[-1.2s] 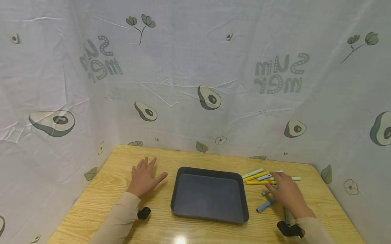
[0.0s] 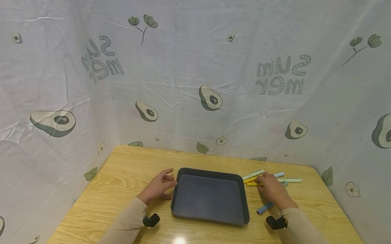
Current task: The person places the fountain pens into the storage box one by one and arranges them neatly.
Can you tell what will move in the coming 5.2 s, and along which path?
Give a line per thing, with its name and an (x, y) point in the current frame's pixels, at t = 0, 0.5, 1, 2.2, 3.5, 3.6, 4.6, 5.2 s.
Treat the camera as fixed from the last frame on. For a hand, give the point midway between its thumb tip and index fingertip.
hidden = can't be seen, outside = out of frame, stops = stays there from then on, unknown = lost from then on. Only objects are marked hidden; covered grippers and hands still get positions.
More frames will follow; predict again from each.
yellow fountain pen: (260, 184) (260, 185) (259, 186) (259, 189) (258, 194) (259, 195) (263, 185) (261, 183)
right hand: (260, 186) (259, 187) (258, 189) (262, 187) (265, 193) (264, 194) (265, 173) (264, 170)

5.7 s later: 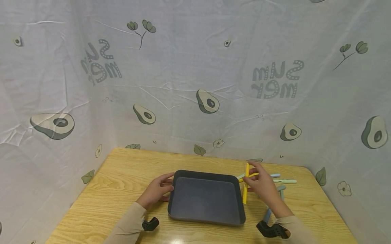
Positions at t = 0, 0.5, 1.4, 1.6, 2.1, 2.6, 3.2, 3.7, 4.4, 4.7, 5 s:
yellow fountain pen: (246, 184) (224, 187) (194, 196) (189, 196) (184, 196) (180, 196) (177, 196) stops
right hand: (249, 170) (227, 173) (196, 182) (192, 182) (188, 183) (185, 183) (181, 184) (184, 184) (239, 178) (262, 184) (277, 188)

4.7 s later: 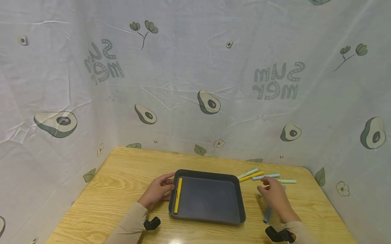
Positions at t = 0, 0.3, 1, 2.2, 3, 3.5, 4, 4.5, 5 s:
blue fountain pen: (269, 211) (269, 211) (272, 207) (271, 210) (267, 210) (263, 210) (258, 207) stops
right hand: (262, 183) (277, 188) (277, 193) (268, 199) (263, 197) (264, 197) (261, 204) (258, 204) (254, 207)

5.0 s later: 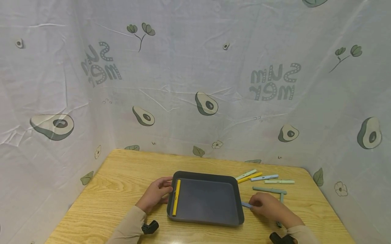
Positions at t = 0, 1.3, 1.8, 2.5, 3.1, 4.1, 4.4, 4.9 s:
blue fountain pen: (257, 208) (259, 203) (259, 199) (255, 195) (236, 188) (197, 196) (193, 198) (187, 198)
right hand: (253, 208) (260, 188) (263, 185) (259, 181) (241, 175) (202, 182) (197, 184) (192, 184)

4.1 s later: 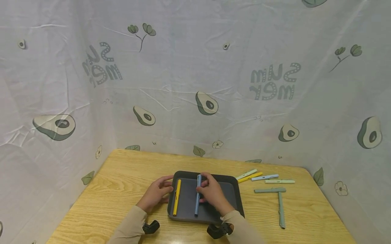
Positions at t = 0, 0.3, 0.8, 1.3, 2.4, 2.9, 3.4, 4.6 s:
blue fountain pen: (198, 195) (194, 197) (188, 197) (185, 198) stops
right hand: (202, 181) (198, 184) (192, 184) (190, 186) (199, 182) (246, 176) (278, 185) (266, 193)

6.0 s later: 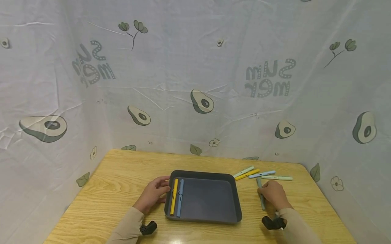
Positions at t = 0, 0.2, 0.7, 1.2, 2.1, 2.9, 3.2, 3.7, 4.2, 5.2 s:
gray-green fountain pen: (261, 194) (260, 194) (260, 187) (257, 184) (238, 184) (207, 190) (199, 193) (192, 196) (187, 198) (187, 197)
right hand: (265, 193) (262, 189) (262, 179) (260, 174) (242, 174) (209, 179) (202, 182) (195, 186) (191, 187) (212, 182)

